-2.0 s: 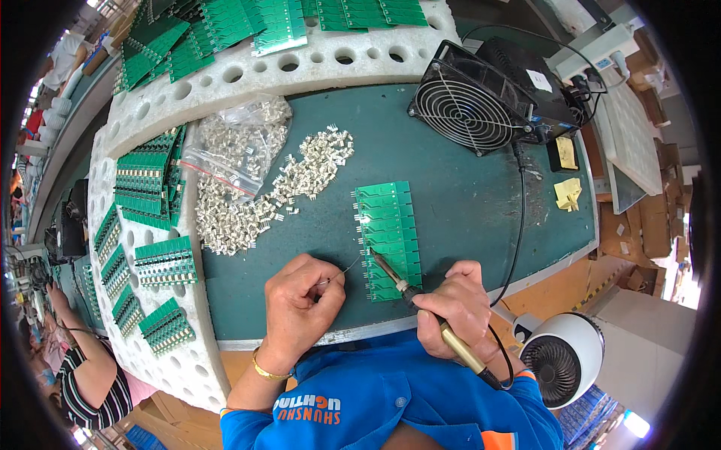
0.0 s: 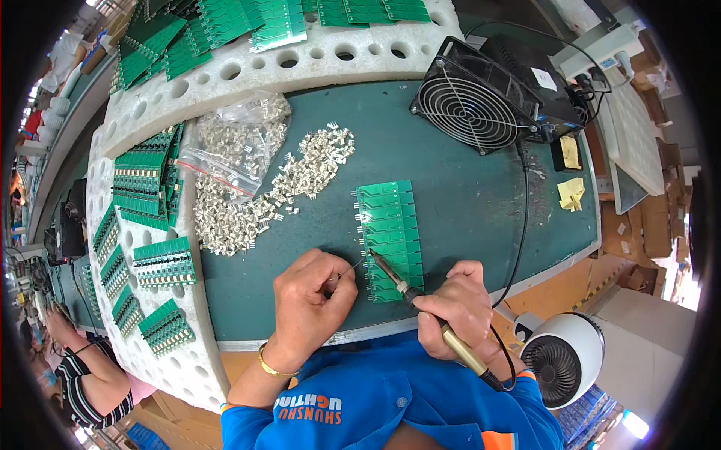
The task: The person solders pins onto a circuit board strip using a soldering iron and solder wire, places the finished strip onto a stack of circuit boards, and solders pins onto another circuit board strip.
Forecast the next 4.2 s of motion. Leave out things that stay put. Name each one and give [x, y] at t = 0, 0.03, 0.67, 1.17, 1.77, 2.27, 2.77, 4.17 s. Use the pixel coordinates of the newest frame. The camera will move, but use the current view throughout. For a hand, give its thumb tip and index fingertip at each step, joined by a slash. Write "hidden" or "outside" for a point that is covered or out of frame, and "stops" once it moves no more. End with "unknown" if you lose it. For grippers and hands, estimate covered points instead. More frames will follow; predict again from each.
right hand: [417, 306]/[418, 302] [417, 306]/[418, 302] [417, 310]/[419, 305] [415, 313]/[419, 306] [417, 316]/[419, 310] [413, 320]/[416, 311] [412, 321]/[414, 313] [413, 312]/[416, 304]

